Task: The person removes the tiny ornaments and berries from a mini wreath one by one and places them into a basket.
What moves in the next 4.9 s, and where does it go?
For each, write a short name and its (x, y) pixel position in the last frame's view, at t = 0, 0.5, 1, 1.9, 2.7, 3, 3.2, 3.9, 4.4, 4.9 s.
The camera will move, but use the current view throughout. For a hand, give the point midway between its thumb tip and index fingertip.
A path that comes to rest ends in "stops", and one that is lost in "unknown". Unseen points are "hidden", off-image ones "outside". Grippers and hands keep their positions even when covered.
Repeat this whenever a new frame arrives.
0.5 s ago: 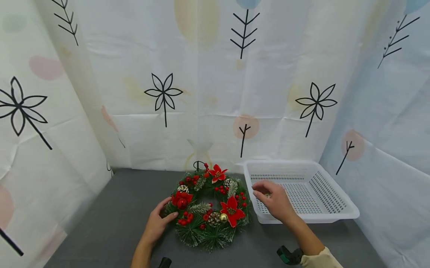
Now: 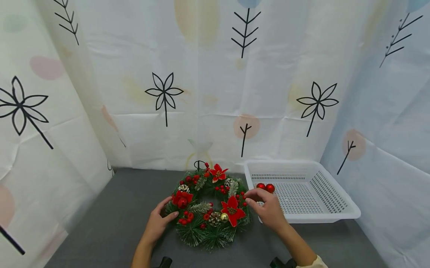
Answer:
right hand: (245, 200) (238, 208) (232, 214) (224, 218) stops

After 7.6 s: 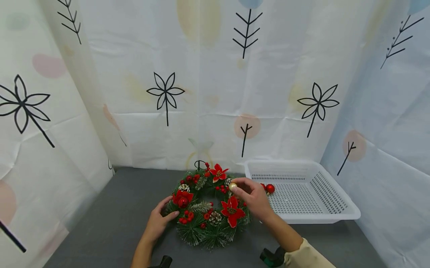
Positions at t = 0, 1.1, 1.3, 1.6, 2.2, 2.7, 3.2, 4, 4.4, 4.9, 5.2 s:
small gold ball ornament: (232, 186) (247, 169) (250, 169) (253, 170) (255, 172) (257, 175) (259, 184) (258, 189) (259, 191) (258, 195) (258, 195)
right hand: (231, 188) (247, 167) (250, 167) (251, 167) (253, 170) (256, 176) (258, 185) (258, 192) (259, 193) (259, 190) (257, 183)

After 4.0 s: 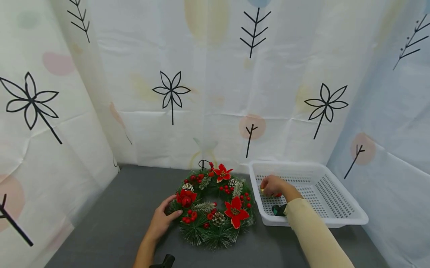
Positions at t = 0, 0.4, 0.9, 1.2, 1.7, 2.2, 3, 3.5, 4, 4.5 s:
right hand: (262, 194) (263, 195) (263, 191) (262, 185) (255, 181) (244, 187) (222, 194) (214, 202) (209, 210) (207, 215)

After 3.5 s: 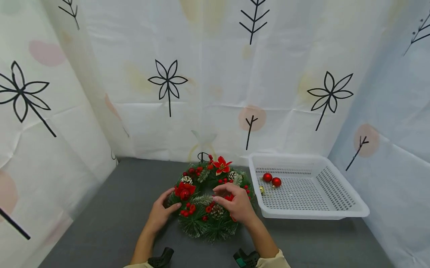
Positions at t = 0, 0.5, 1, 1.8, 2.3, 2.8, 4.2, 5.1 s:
tiny red berry: (208, 209) (208, 209) (208, 209) (208, 209) (208, 209) (210, 206) (232, 180) (251, 165)
right hand: (212, 196) (207, 204) (206, 209) (206, 212) (205, 212) (207, 209) (230, 185) (249, 169)

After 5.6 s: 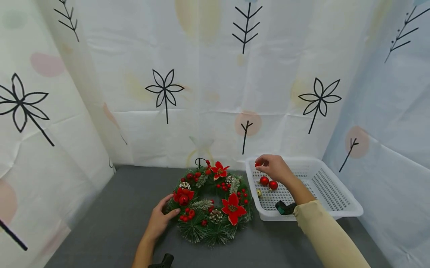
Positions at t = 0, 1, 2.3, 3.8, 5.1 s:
tiny red berry: (257, 165) (261, 175) (260, 185) (261, 189) (261, 189)
right hand: (256, 167) (260, 178) (260, 187) (250, 168) (216, 193)

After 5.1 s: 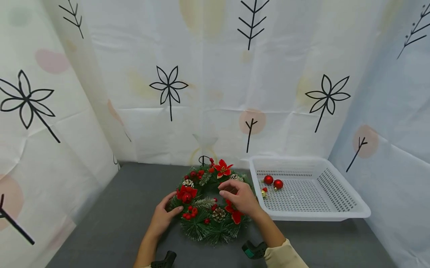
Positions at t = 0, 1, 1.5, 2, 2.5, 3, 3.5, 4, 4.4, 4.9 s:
right hand: (219, 192) (197, 208) (194, 210) (194, 210) stops

